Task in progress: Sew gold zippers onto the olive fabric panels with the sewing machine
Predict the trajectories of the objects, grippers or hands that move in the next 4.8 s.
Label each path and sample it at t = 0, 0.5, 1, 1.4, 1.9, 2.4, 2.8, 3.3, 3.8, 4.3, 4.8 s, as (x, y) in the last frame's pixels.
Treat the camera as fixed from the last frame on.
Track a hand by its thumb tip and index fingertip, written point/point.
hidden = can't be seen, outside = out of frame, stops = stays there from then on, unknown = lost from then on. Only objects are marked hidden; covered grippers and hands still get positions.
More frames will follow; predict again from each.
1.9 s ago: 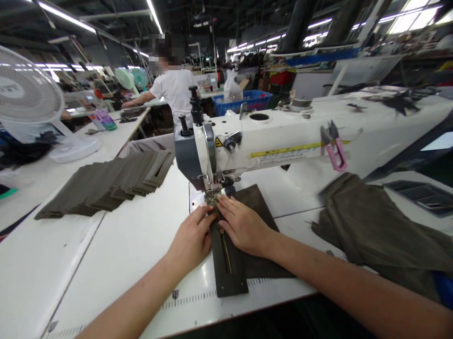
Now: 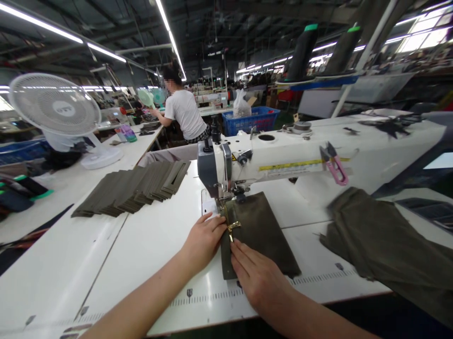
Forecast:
olive fabric panel with gold zipper: (253, 232) (250, 222) (247, 215) (244, 218) (248, 215) (249, 213) (246, 209) (244, 205) (245, 207) (243, 207) (248, 207)
left hand: (223, 233)/(230, 229) (221, 230)/(230, 225) (220, 222)/(229, 213) (216, 224)/(226, 217) (217, 225)/(225, 220) (222, 226)/(230, 221) (219, 217)/(225, 217) (221, 223)/(222, 218) (219, 224)/(225, 221) (214, 226)/(225, 221) (221, 227)/(227, 223)
right hand: (238, 266)/(228, 256) (237, 249)/(225, 244) (232, 241)/(223, 229) (230, 207)/(233, 207) (224, 230)/(225, 216) (232, 241)/(225, 224) (231, 228)/(223, 216) (230, 215)/(231, 222) (240, 229)/(235, 215) (246, 220)/(242, 225) (234, 229)/(227, 221)

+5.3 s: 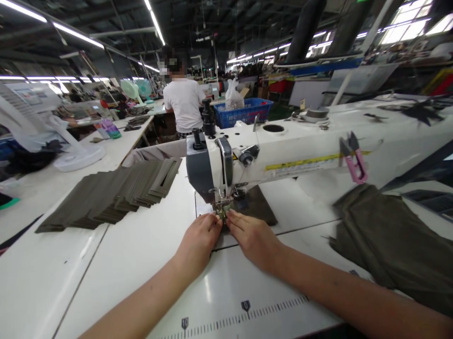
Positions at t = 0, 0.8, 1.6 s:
left hand: (221, 228)/(225, 224) (218, 221)/(222, 224) (218, 219)/(221, 222)
right hand: (234, 227)/(225, 221) (228, 221)/(221, 215) (227, 218)/(223, 215)

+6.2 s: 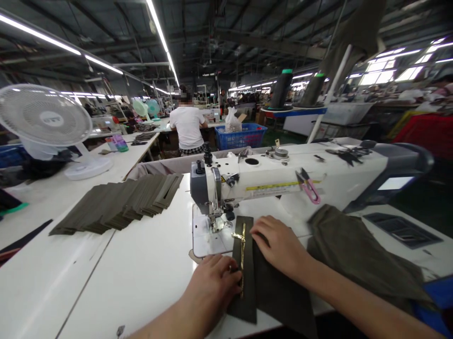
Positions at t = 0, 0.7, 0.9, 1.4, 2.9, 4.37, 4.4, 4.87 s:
olive fabric panel with gold zipper: (269, 273) (268, 262) (268, 260) (268, 263) (255, 247) (266, 232) (267, 236) (256, 253)
left hand: (238, 282)/(244, 273) outside/(253, 278) (255, 320)/(254, 274) (239, 239)/(243, 235) (226, 272)/(242, 254) (239, 242)/(247, 236) (239, 248)/(248, 241) (231, 271)/(232, 252)
right hand: (251, 238)/(248, 238) (283, 324)/(263, 280) (282, 324)/(261, 277) (271, 276)/(256, 262) (246, 264)/(239, 234) (291, 249)/(281, 248) (297, 257)/(286, 257) (244, 253)/(235, 234)

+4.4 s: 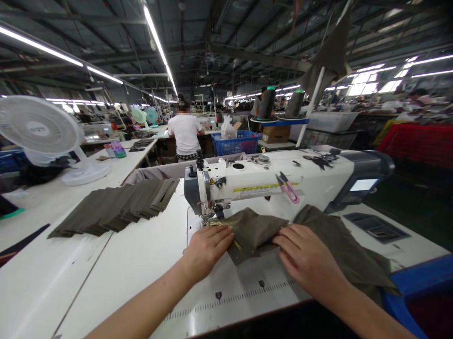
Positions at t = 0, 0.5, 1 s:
olive fabric panel with gold zipper: (253, 233) (244, 249) (246, 251)
left hand: (228, 244)/(237, 238) (221, 266)/(223, 249) (232, 269)/(228, 244)
right hand: (278, 250)/(269, 251) (234, 250)/(226, 233) (229, 238)/(221, 225)

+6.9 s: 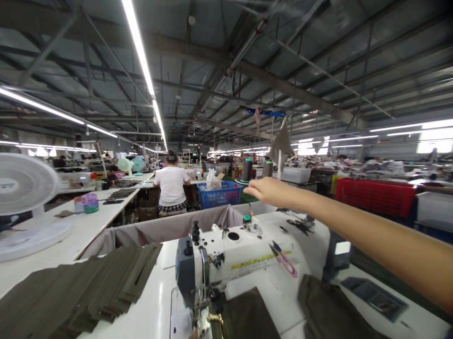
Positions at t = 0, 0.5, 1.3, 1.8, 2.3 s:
right hand: (246, 190)/(254, 195) (251, 228)/(257, 228) (247, 209)/(266, 219) (234, 219)/(243, 225) (265, 219)/(276, 224)

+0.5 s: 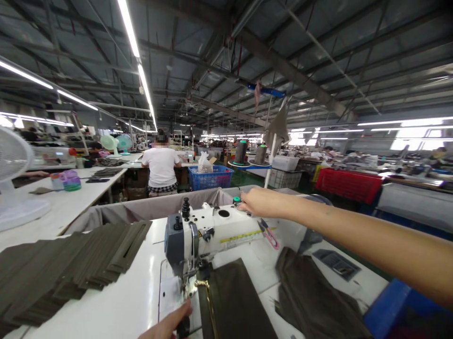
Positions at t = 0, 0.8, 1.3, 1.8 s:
right hand: (240, 207)/(246, 207) (238, 188)/(256, 198) (224, 198)/(232, 204) (255, 199)/(264, 203)

